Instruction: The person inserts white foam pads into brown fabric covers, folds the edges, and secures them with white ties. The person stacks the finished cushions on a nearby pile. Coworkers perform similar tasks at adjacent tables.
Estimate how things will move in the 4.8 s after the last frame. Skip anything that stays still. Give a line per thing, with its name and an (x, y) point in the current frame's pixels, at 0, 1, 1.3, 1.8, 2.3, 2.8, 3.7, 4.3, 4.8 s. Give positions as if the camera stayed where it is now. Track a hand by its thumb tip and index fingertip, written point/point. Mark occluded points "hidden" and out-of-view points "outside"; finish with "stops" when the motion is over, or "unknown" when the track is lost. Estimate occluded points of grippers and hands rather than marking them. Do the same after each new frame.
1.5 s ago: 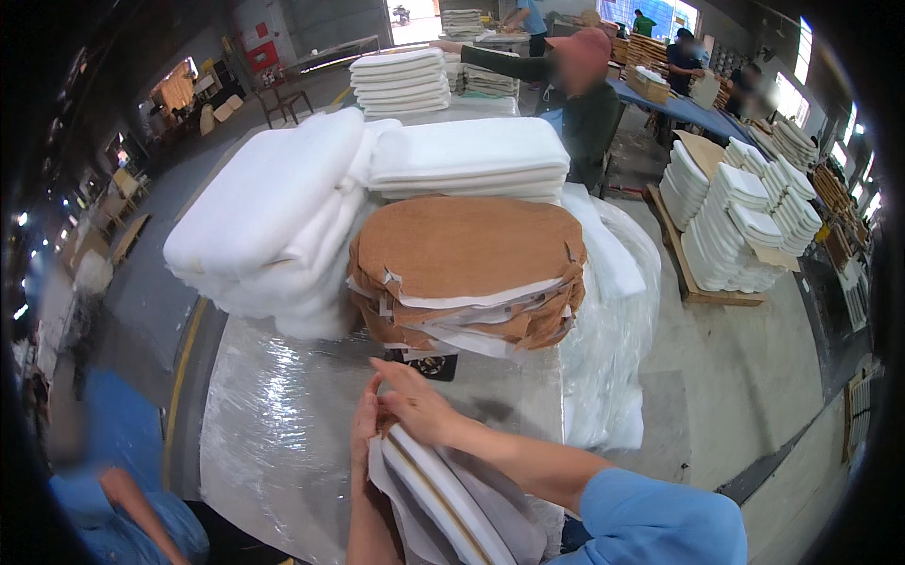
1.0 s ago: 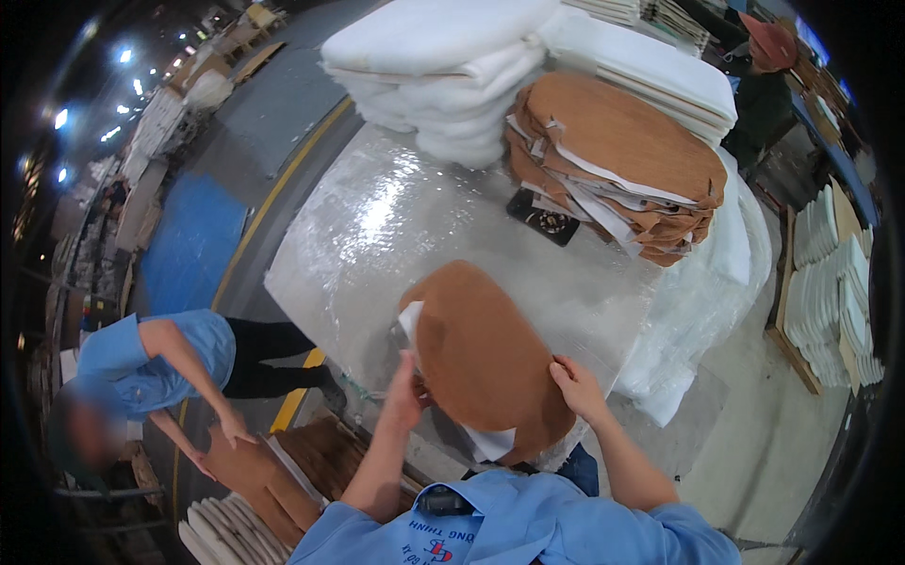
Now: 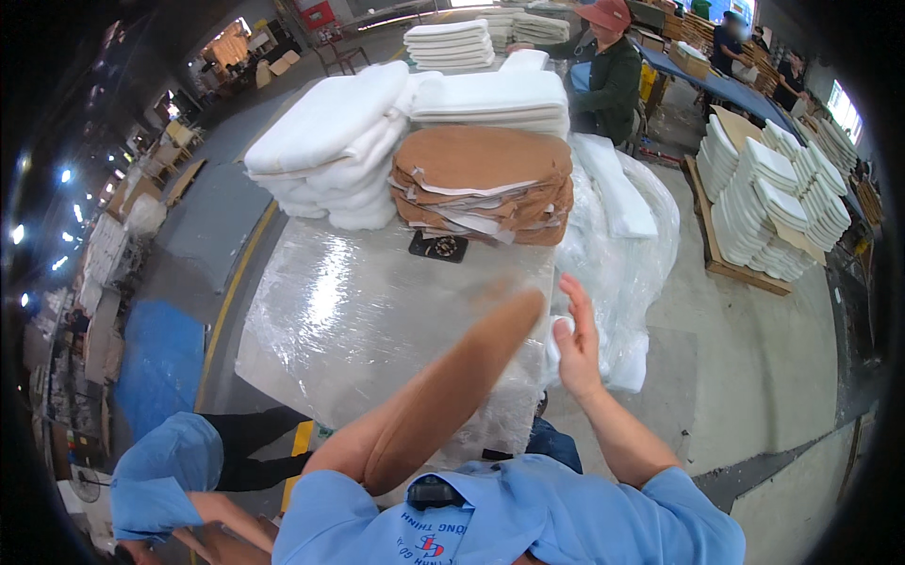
foam cushion in brown fabric cover: (455, 388) (479, 436) (483, 439) (484, 434) (475, 426) (452, 387) (430, 348) (492, 407) (480, 434)
left hand: (477, 366)/(486, 375) (442, 413)/(434, 418) (434, 409)/(429, 422) (406, 420)/(401, 416) (358, 461)/(383, 452) (341, 373)/(364, 370) (427, 324)/(438, 311) (524, 388)/(526, 395) (509, 401)/(512, 411)
right hand: (544, 333)/(550, 300) (509, 354)/(506, 364) (511, 354)/(510, 363) (513, 346)/(511, 351) (554, 369)/(535, 373) (511, 405)/(505, 362) (498, 421)/(502, 378) (532, 386)/(525, 381) (525, 419)/(511, 415)

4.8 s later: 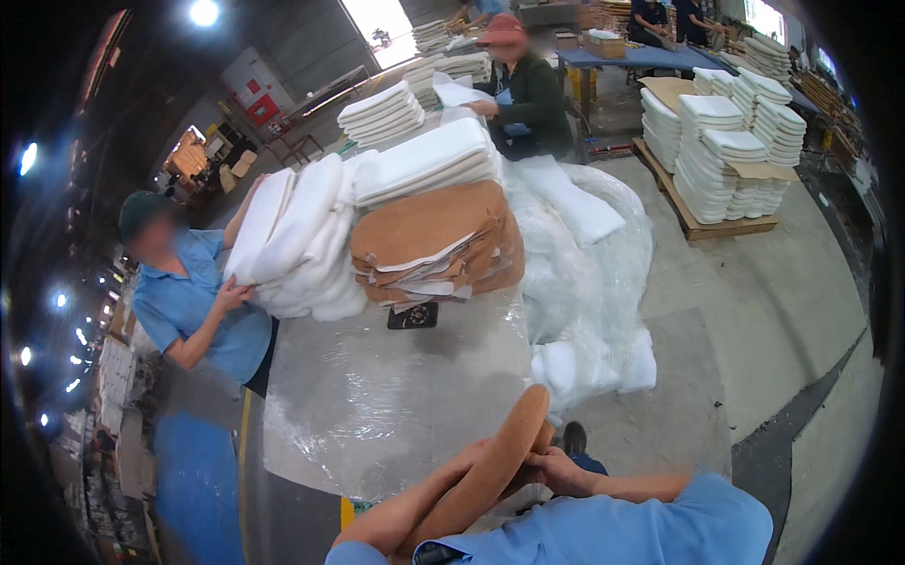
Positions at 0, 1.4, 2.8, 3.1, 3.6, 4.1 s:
foam cushion in brown fabric cover: (488, 477) (533, 467) (532, 463) (527, 456) (540, 450) (538, 434)
left hand: (507, 441)/(516, 448) (525, 404)/(516, 411) (500, 439)/(490, 447) (502, 428)/(493, 436) (502, 422)/(496, 430) (511, 403)/(505, 412)

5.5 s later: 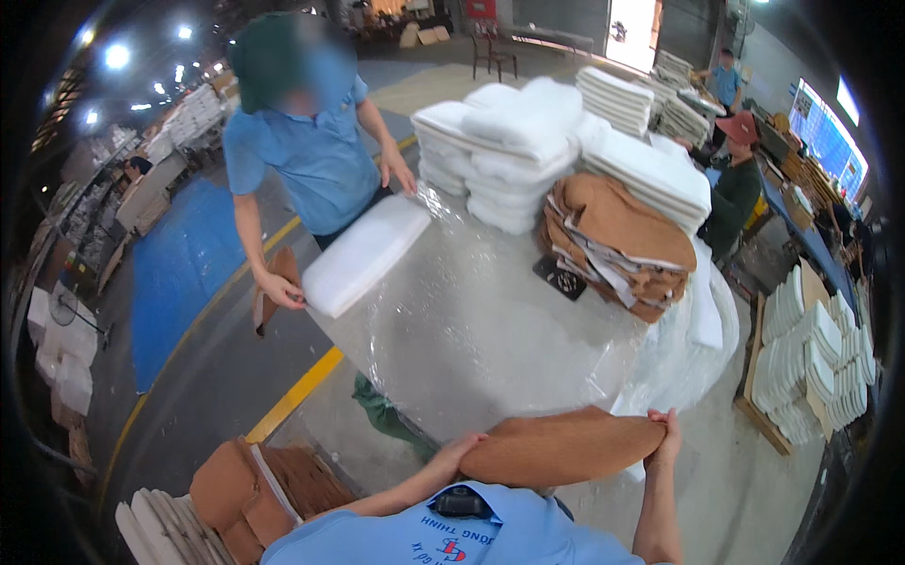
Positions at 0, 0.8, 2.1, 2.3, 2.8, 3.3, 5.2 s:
foam cushion in brown fabric cover: (559, 448) (516, 501) (553, 418) (550, 417) (552, 422) (551, 394) (577, 408)
left hand: (477, 435)/(491, 438) (451, 475)/(437, 486) (467, 368)/(472, 360) (469, 375)/(472, 360) (475, 397)/(470, 370) (452, 370)/(451, 363) (506, 445)/(509, 411)
right hand: (673, 413)/(656, 417) (571, 473)/(585, 481) (663, 416)/(636, 410) (662, 419)/(637, 411) (659, 425)/(641, 416) (667, 400)/(645, 391) (663, 348)/(646, 346)

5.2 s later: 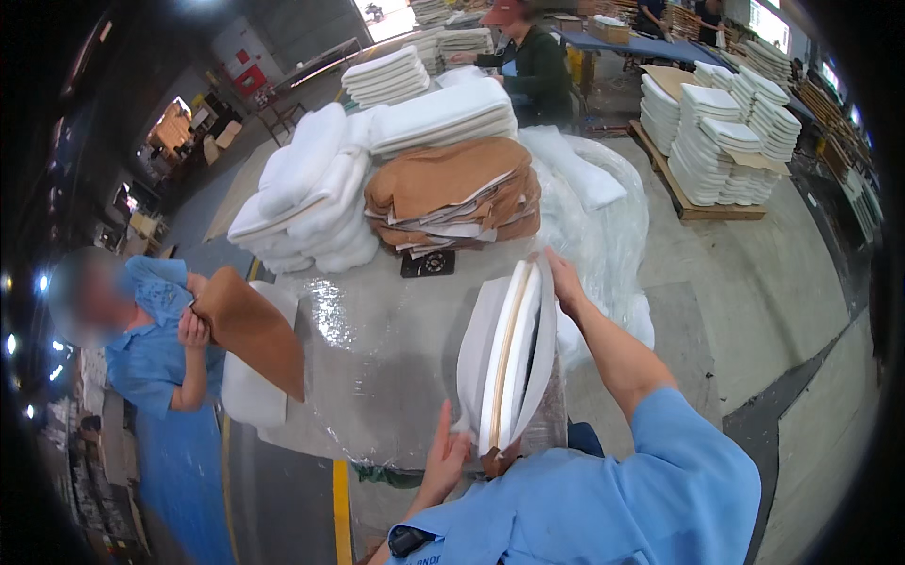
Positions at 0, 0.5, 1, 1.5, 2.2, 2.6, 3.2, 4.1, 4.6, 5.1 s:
foam cushion in brown fabric cover: (509, 356) (525, 356) (534, 347) (534, 335) (500, 341) (477, 354) (489, 383) (490, 400) (492, 370) (511, 380)
left hand: (471, 433)/(455, 404) (535, 261)/(534, 246) (542, 256)/(542, 255) (534, 257)/(535, 258) (405, 395)/(426, 393) (384, 433)/(409, 415) (405, 428)/(393, 417) (426, 440)/(438, 442) (411, 424)/(387, 399) (404, 429)/(417, 410)
right hand: (546, 246)/(533, 255) (551, 265)/(555, 273) (542, 276)/(550, 279) (552, 244)/(541, 249) (545, 240)/(536, 252) (526, 252)/(501, 252) (549, 293)/(537, 288) (540, 310)/(537, 315) (610, 299)/(577, 306) (616, 309)/(579, 321)

